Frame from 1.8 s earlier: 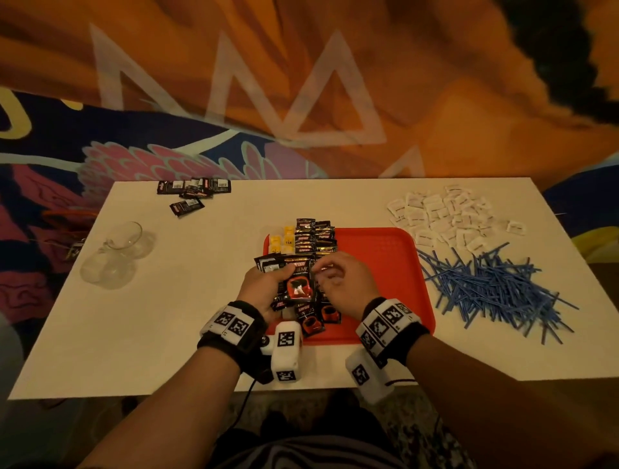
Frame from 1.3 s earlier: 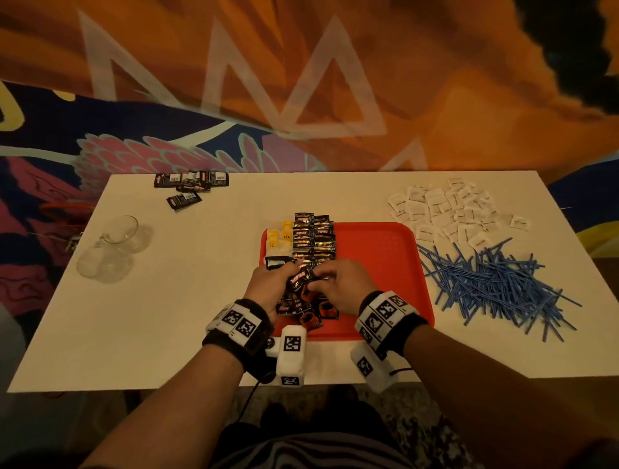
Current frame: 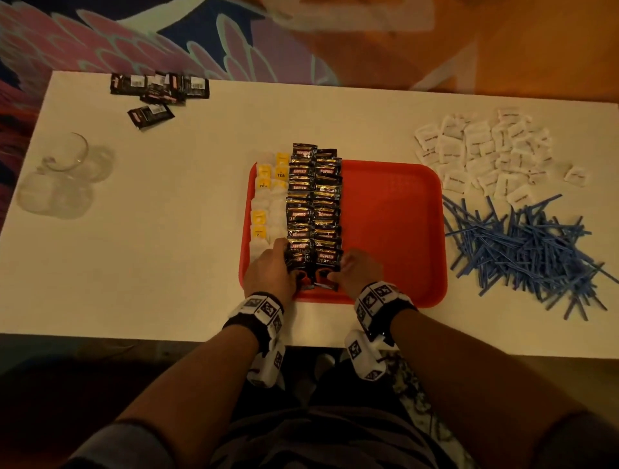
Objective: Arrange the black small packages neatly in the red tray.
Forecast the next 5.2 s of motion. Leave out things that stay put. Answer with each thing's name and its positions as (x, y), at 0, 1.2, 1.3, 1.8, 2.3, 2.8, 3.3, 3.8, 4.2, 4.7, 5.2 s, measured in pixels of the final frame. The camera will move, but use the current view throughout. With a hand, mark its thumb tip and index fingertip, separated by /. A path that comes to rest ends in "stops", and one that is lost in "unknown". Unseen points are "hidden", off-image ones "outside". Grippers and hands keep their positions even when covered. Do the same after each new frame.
small stack of black sachets: hidden (267, 240) (266, 234) (234, 221) (212, 211) (221, 220) (234, 243) (219, 282) (220, 283) (250, 254) (245, 239)
black coffee sachet: hidden hidden hidden (284, 223) (259, 234) (266, 258) (284, 271) (299, 278) (298, 278) (297, 284) (297, 284)
black coffee sachet: hidden hidden hidden hidden hidden hidden hidden hidden hidden (270, 276) (280, 268)
left hand: (296, 271)/(287, 244) (274, 240)/(275, 243) (274, 236)/(276, 244) (260, 196)/(266, 225) (253, 215)/(251, 204) (256, 215)/(255, 207) (260, 236)/(259, 244) (234, 268)/(236, 271) (228, 271)/(236, 271) (277, 256)/(273, 248) (278, 240)/(278, 236)
right hand: (330, 275)/(341, 267) (332, 256)/(340, 249) (317, 250)/(327, 243) (287, 225)/(292, 215) (268, 228)/(276, 211) (270, 258)/(268, 225) (294, 266)/(300, 264) (309, 282)/(313, 276) (308, 283)/(316, 282) (275, 281)/(283, 273) (304, 255)/(288, 251)

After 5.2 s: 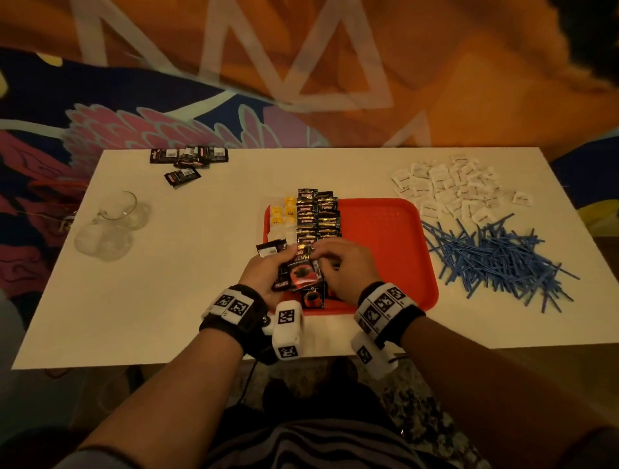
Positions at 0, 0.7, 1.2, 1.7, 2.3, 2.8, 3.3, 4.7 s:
small stack of black sachets: (274, 252) (281, 261) (280, 273) hidden hidden hidden (289, 264) (280, 262)
black coffee sachet: (313, 297) (313, 297) (313, 297) (312, 287) (311, 278) (310, 280) (314, 280) hidden
black coffee sachet: (304, 271) (309, 275) (338, 286) (337, 288) (335, 277) (335, 279) (337, 279) hidden
left hand: (301, 248)/(297, 251) (300, 255)/(299, 259) (295, 274)/(291, 269) (314, 286)/(298, 278) (313, 274)/(297, 265) (314, 277)/(298, 266) (289, 263)/(296, 270) (302, 258)/(297, 257)
right hand: (321, 258)/(310, 255) (315, 279)/(317, 274) (343, 290)/(346, 288) (338, 293)/(351, 287) (335, 273)/(345, 268) (337, 276)/(348, 268) (337, 262)/(346, 259) (308, 279)/(309, 273)

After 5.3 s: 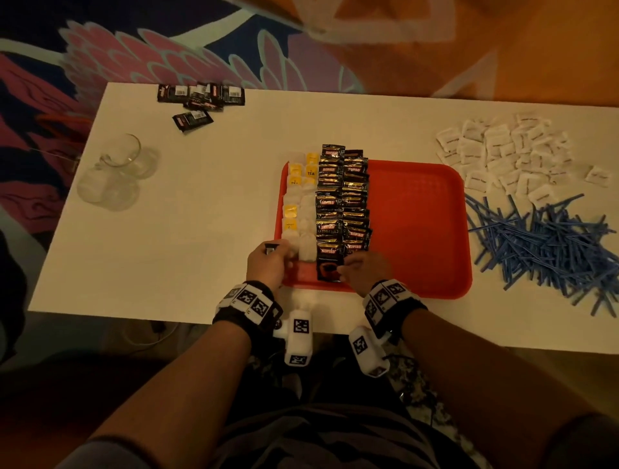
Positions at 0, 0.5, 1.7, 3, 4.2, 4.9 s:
black coffee sachet: (330, 263) (330, 264) (332, 279) (328, 256) (327, 242) (328, 244)
black coffee sachet: hidden hidden (328, 248) (354, 262) (353, 248) (353, 248)
left hand: (286, 245)/(290, 246) (283, 253)/(290, 252) (326, 237)/(324, 231) (329, 249)/(315, 238) (329, 239)/(314, 222) (327, 238)/(310, 221)
right hand: (341, 267)/(343, 261) (335, 268)/(343, 268) (335, 257)/(340, 254) (356, 258)/(367, 247) (368, 207)/(368, 200) (361, 195)/(359, 181)

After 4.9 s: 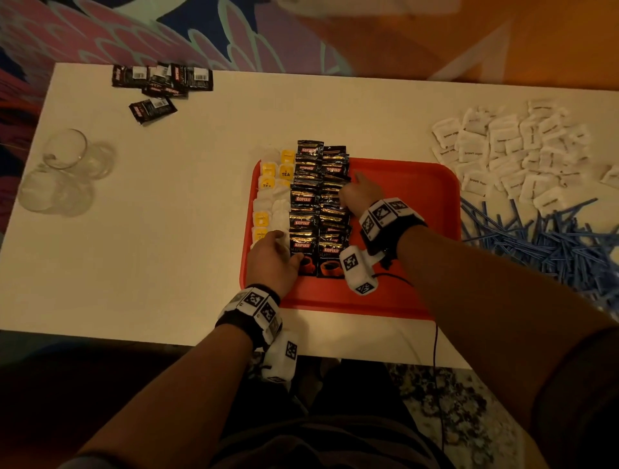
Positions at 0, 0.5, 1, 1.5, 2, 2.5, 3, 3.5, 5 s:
bunch of black sachets: (162, 82) (162, 82) (162, 82) (162, 82) (156, 78) (173, 103) (171, 179) (175, 199) (169, 200)
left hand: (300, 252)/(282, 231) (289, 246)/(277, 217) (285, 245)/(272, 213) (237, 220)/(234, 199) (192, 119)/(187, 88) (184, 120)/(184, 96) (180, 210)/(178, 176) (159, 207)/(164, 177) (158, 202)/(156, 218)
right hand: (340, 202)/(340, 183) (343, 259)/(350, 240) (351, 256)/(359, 238) (317, 224)/(310, 216) (231, 198)/(221, 187) (205, 176)/(198, 163) (195, 186)/(197, 173) (179, 195)/(185, 170) (166, 200)/(179, 196)

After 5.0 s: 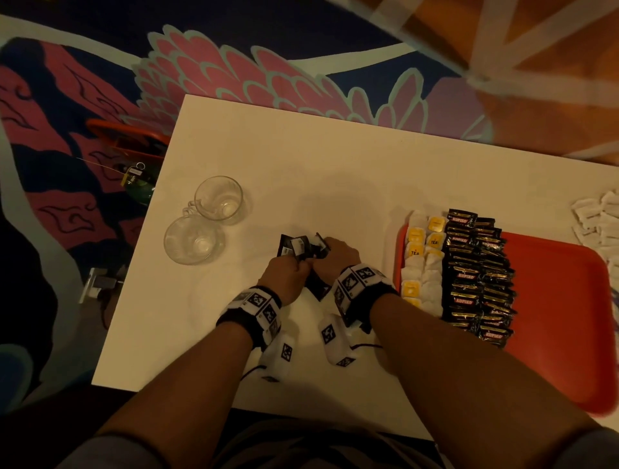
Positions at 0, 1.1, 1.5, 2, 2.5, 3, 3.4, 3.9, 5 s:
bunch of black sachets: (307, 255) (423, 254) (530, 287) outside outside outside outside outside outside
left hand: (303, 260)/(301, 277) (403, 243)/(408, 235) (490, 250)/(495, 240) outside outside outside outside outside outside
right hand: (309, 257)/(315, 252) (387, 246)/(389, 220) (496, 291)/(528, 195) outside/(613, 321) outside outside (617, 447)/outside outside outside

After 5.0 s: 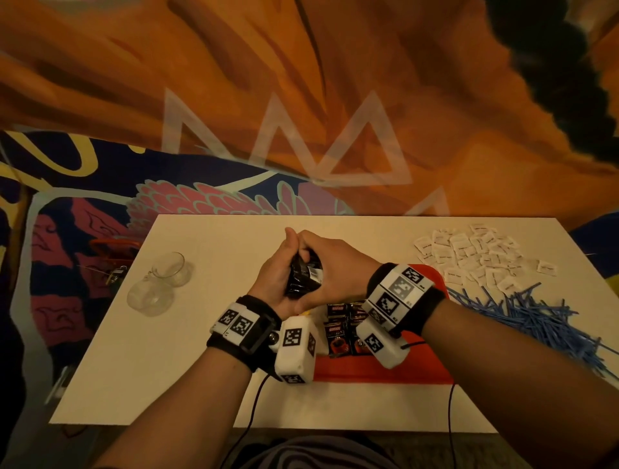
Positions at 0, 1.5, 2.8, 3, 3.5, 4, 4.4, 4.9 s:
bunch of black sachets: (304, 276) (266, 270) (273, 371) (276, 371) (308, 354) (330, 339) (325, 308) (322, 319)
black coffee sachet: hidden (292, 287) (341, 345) (338, 348) (342, 351) (354, 358) stops
black coffee sachet: hidden hidden hidden hidden hidden (354, 310) (351, 322) (342, 333)
left hand: (291, 226)/(319, 245) (286, 267)/(282, 250) (286, 359)/(282, 347) (290, 354)/(286, 349) (319, 344)/(319, 342) (333, 298)/(348, 323) (348, 309)/(346, 302) (341, 312)/(339, 313)
right hand: (294, 305)/(307, 261) (300, 290)/(302, 289) (345, 351)/(352, 350) (345, 352)/(354, 352) (344, 338)/(351, 342) (360, 319)/(361, 310) (351, 324)/(354, 317) (350, 340)/(351, 336)

